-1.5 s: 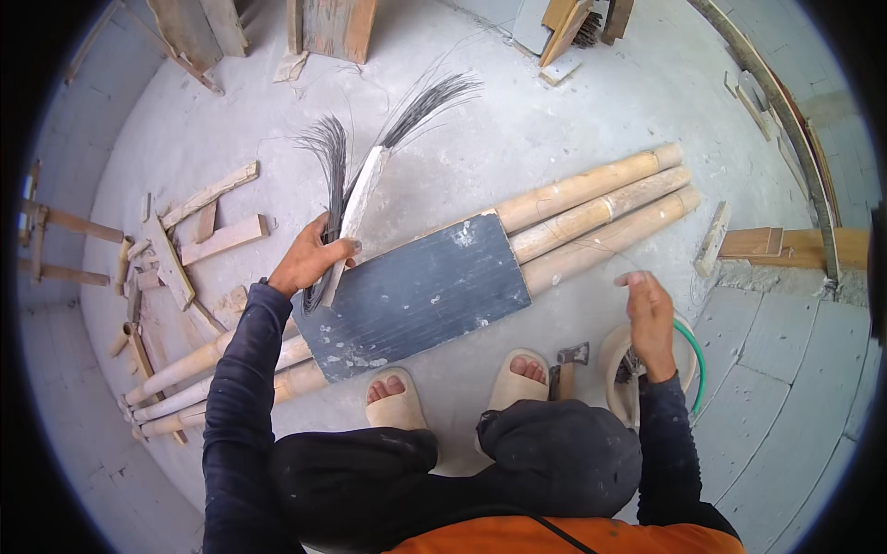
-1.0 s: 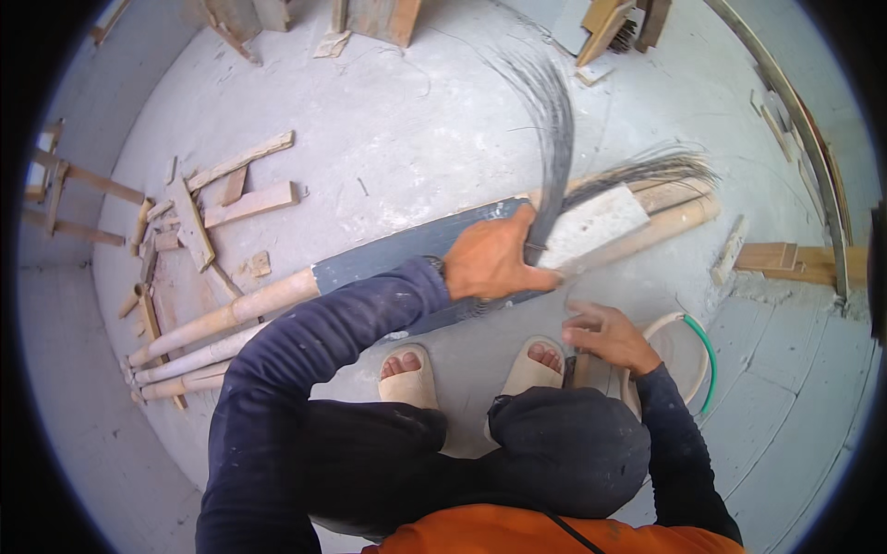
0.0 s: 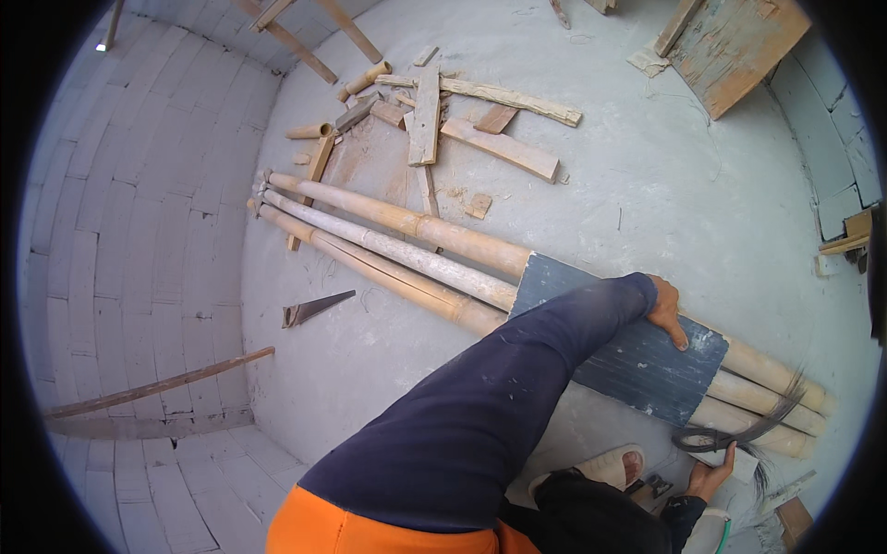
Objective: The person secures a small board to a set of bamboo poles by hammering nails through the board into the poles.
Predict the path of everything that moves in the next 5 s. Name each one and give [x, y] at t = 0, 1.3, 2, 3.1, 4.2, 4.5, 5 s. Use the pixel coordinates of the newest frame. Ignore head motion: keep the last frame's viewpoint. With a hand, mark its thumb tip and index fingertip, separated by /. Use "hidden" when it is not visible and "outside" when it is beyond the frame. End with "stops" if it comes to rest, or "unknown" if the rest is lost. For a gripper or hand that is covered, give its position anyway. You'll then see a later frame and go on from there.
bundle of black tie wire: [741, 436] [700, 492] [699, 473] stops
small whitish board: [729, 461] [680, 508] [729, 504] [729, 504] [729, 504] [724, 501] [673, 525]
pale wooden batten: [502, 147] [502, 147] [588, 147] [690, 482] [702, 362] stops
three bamboo poles with attached dark panel: [617, 339] [536, 296] [536, 296] [544, 306] [538, 322] [629, 407] [629, 407]
left hand: [680, 355]/[657, 323] [576, 209]/[557, 204] [580, 163]/[588, 118] [665, 320]/[651, 280] [668, 329]/[654, 295] [745, 407]/[760, 396] unknown
right hand: [735, 443]/[730, 434] [696, 494]/[690, 486] [688, 469]/[702, 455] [644, 500]/[665, 490] [653, 431]/[677, 422] [656, 482]/[686, 478] [687, 477]/[714, 492]

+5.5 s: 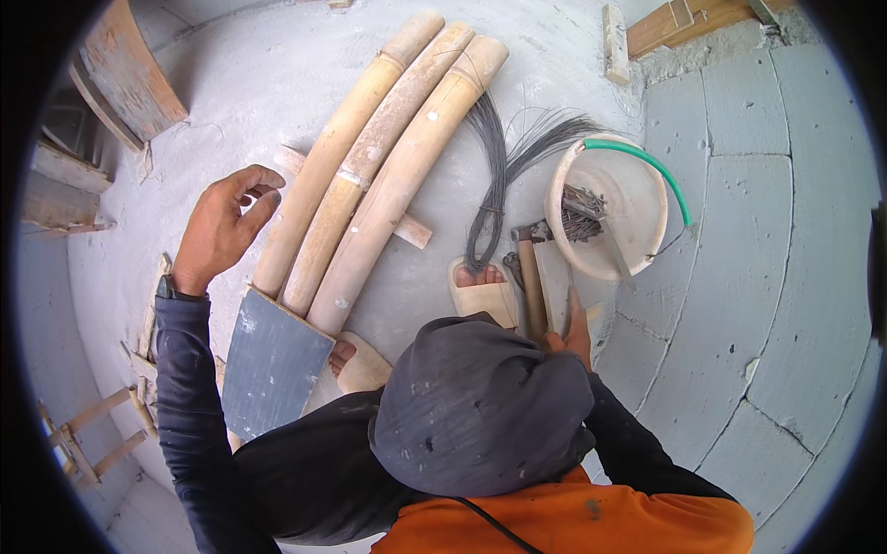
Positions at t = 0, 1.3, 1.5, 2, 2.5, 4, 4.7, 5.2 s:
small whitish board: [554, 284] [393, 103] stops
three bamboo poles with attached dark panel: [273, 367] [242, 347] [243, 339] [248, 363] [276, 374] [284, 365] stops
left hand: [271, 196]/[276, 184] [364, 129]/[337, 134] [368, 128]/[339, 133] [360, 133]/[329, 135] [197, 262]/[184, 254] [251, 422]/[254, 424] [253, 433]/[253, 436] [253, 434]/[251, 438]
right hand: [551, 336]/[576, 288] [442, 37]/[477, 37] [444, 39]/[480, 32] [451, 35]/[472, 34] [467, 27]/[487, 23] [493, 15]/[510, 21] [487, 17]/[509, 19] [488, 22]/[504, 22]

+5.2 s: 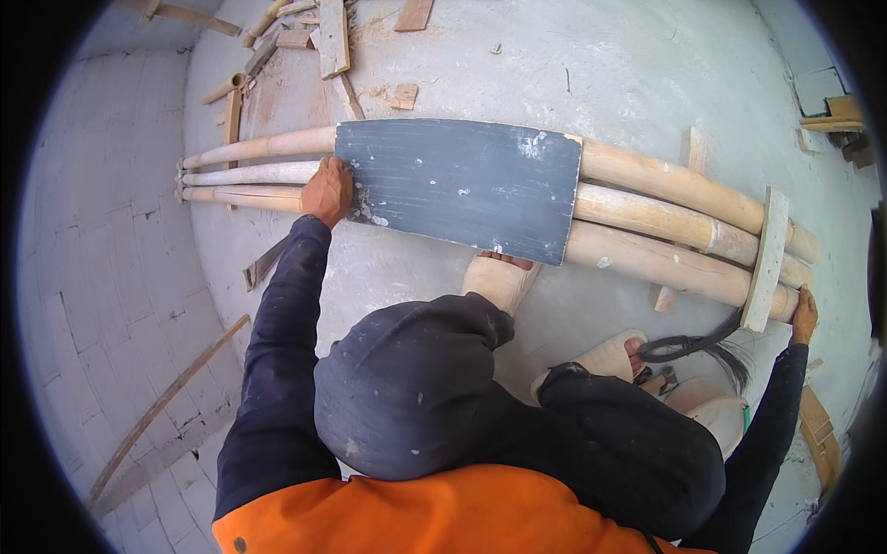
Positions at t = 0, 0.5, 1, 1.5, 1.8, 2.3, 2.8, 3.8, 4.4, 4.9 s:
wooden-handled hatchet: [656, 384] [656, 384] [656, 384] [633, 380] [632, 381] [628, 388] [668, 407] [762, 448] [640, 274] [616, 292]
left hand: [346, 170]/[338, 168] [343, 165]/[336, 164] [542, 103]/[548, 90] [580, 119]/[590, 111] [491, 70]/[495, 58] [447, 77]/[447, 62] [396, 187]/[383, 157] [347, 162]/[342, 152] [494, 251]/[519, 194] [495, 252]/[523, 205]
right hand: [806, 282]/[805, 289] [812, 283]/[828, 290] [677, 398]/[679, 379] [619, 385]/[630, 392] [610, 398]/[624, 396] [603, 410]/[616, 407] [587, 371]/[600, 370] [731, 463]/[739, 474] [629, 266]/[633, 265] [588, 269]/[597, 287]

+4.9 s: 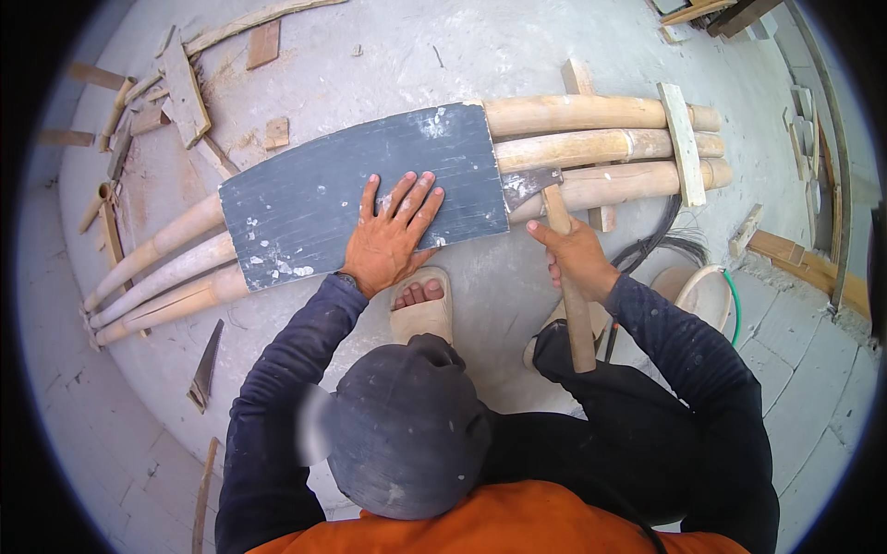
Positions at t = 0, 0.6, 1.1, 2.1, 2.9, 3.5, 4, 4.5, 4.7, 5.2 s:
three bamboo poles with attached dark panel: [366, 194] [366, 194] [366, 194] [371, 191] [342, 193] [372, 187] [379, 187] [381, 190] [383, 188] [389, 180]
wooden-handled hatchet: [561, 235] [556, 235] [538, 239] [532, 255] [544, 250] [530, 274] [532, 269] [524, 273] [532, 267] [550, 268]
left hand: [429, 253]/[440, 193] [427, 253]/[446, 203] [432, 254]/[444, 196] [422, 154]/[389, 120] [415, 143]/[393, 126] [398, 131]/[381, 135] [386, 121]/[377, 132] [386, 117]/[377, 130] [383, 119]/[374, 132] [378, 120]/[371, 132]
right hand: [530, 225]/[543, 239] [519, 229]/[530, 249] [517, 238]/[526, 240] [489, 286]/[493, 301] [506, 287]/[504, 305] [495, 302]/[498, 314] [496, 302]/[497, 315] [491, 299]/[494, 310] [490, 302]/[495, 313] [530, 289]/[532, 303]

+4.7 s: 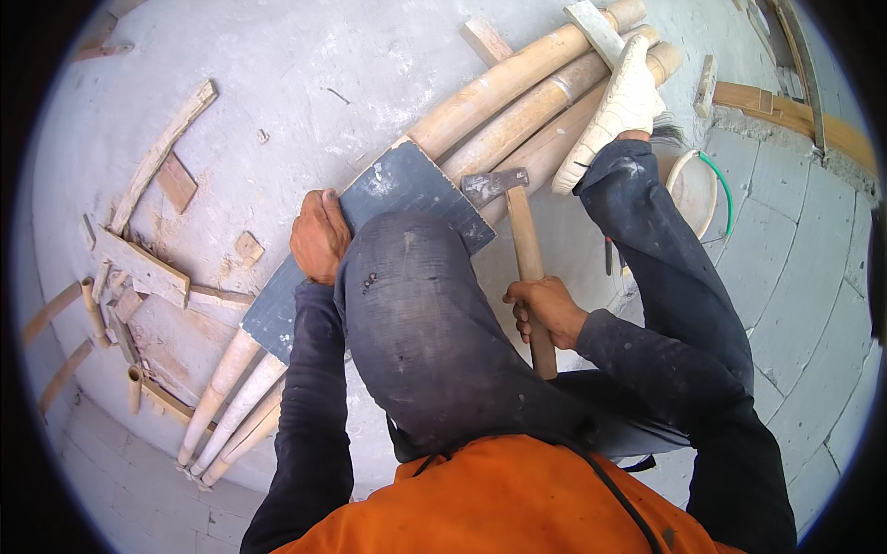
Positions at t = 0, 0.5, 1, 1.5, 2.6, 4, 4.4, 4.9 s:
three bamboo poles with attached dark panel: [367, 247] [368, 238] [367, 245] [368, 248] [364, 238] [383, 233] [397, 217] [397, 217]
wooden-handled hatchet: [525, 247] [540, 218] [539, 226] [527, 241] [514, 234] [626, 129] [631, 206] [637, 214]
left hand: [330, 194]/[328, 204] [327, 199]/[327, 208] [329, 200]/[328, 209] [330, 197]/[330, 206] [373, 214]/[332, 208] [343, 211]/[320, 203] [345, 222]/[320, 189] [610, 4]/[537, 5]
right hand: [506, 296]/[513, 301] [531, 251]/[539, 260] [528, 264]/[535, 274] [511, 288]/[518, 295] [500, 283]/[507, 292] [603, 178]/[607, 184] [604, 244]/[611, 237] [638, 374]/[629, 377]

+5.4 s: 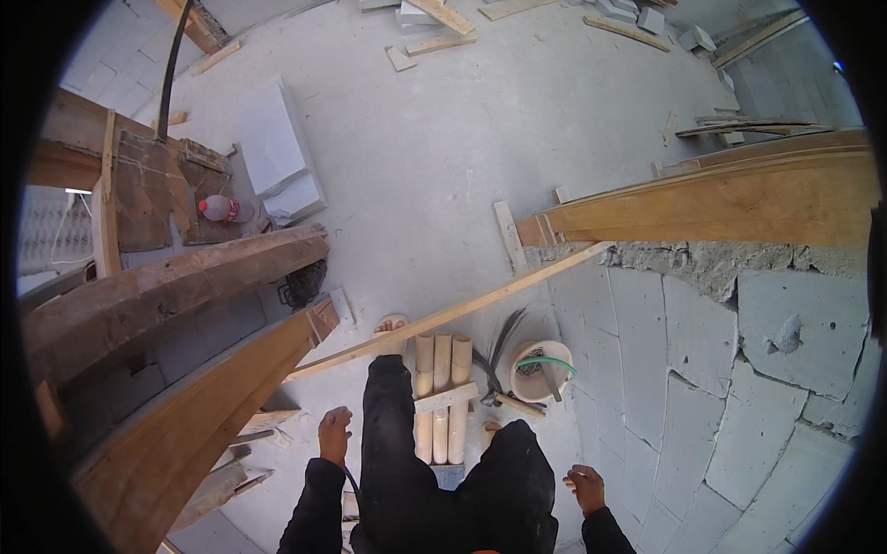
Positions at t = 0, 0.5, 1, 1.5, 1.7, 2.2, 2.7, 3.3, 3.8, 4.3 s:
left hand: [341, 414]/[343, 411] [315, 341]/[320, 343] [237, 254]/[234, 275] [289, 79]/[289, 84] [319, 47]/[318, 55] outside [625, 50]/[620, 36] [640, 72]/[639, 71] stops
right hand: [571, 467]/[571, 463] [586, 449]/[574, 447] [464, 237]/[477, 273] [510, 178]/[512, 217] [520, 170]/[508, 203] [629, 165]/[610, 177] [635, 197]/[630, 212] [627, 232]/[628, 238] [631, 218]/[636, 230] [632, 207]/[637, 218]

